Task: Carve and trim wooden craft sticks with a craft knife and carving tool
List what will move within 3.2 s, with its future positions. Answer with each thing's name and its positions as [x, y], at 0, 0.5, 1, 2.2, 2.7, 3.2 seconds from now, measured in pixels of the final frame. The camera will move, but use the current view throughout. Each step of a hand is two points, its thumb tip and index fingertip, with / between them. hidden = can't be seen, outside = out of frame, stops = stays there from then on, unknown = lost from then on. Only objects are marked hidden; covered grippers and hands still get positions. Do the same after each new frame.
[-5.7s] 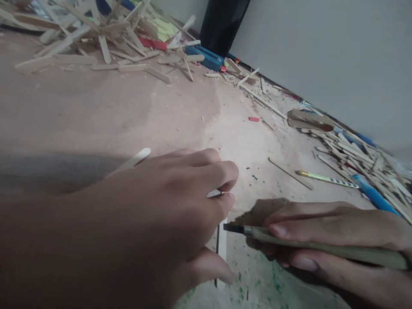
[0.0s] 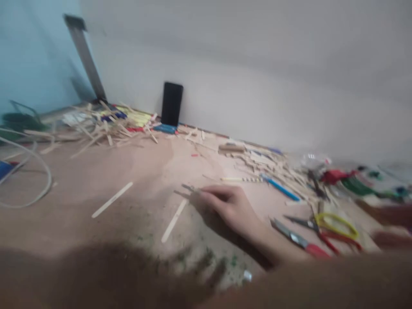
wooden-handled carving tool: [197, 191] [199, 193] [200, 195] [196, 217] [204, 222] [194, 217]
flat wooden craft stick: [174, 221] [174, 221] [174, 221] [168, 209] [169, 210] [165, 207]

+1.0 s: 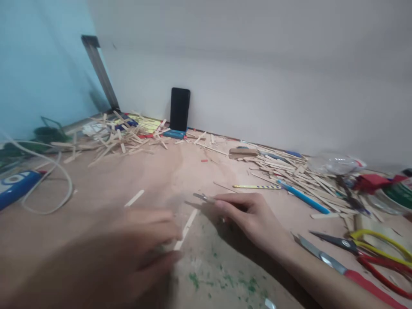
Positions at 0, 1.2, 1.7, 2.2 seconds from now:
wooden-handled carving tool: [211, 200] [207, 224] [215, 228] [205, 224]
flat wooden craft stick: [187, 229] [176, 213] [176, 213] [171, 210]
left hand: [181, 253]/[172, 250] [169, 234]/[171, 238] [166, 238]/[167, 247] [172, 225]/[163, 245]
right hand: [205, 203]/[210, 209] [205, 227]/[200, 234] [210, 257]/[206, 234] [205, 218]/[196, 231]

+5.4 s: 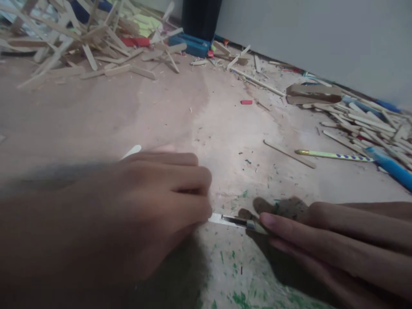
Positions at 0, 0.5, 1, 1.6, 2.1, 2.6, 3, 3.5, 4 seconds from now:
left hand: [203, 203]/[189, 229] [184, 206]/[194, 237] [178, 208]/[183, 240] [184, 219]/[183, 243] [177, 216]/[186, 244] [181, 206]/[181, 242] [182, 209]/[181, 243] [175, 204]/[176, 244] [180, 200]/[192, 229]

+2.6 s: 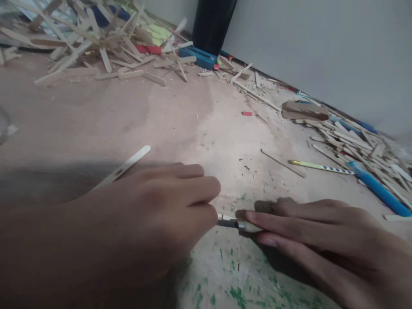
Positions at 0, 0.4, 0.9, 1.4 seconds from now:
wooden-handled carving tool: [253, 228] [254, 222] [255, 222] [250, 221]
left hand: [186, 204]/[185, 238] [186, 208]/[185, 239] [180, 202]/[181, 240] [185, 199]/[194, 228]

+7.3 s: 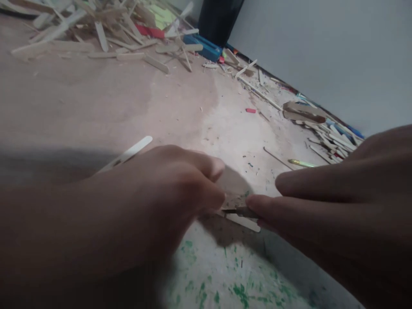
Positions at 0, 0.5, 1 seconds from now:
flat wooden craft stick: hidden [223, 213] [221, 234]

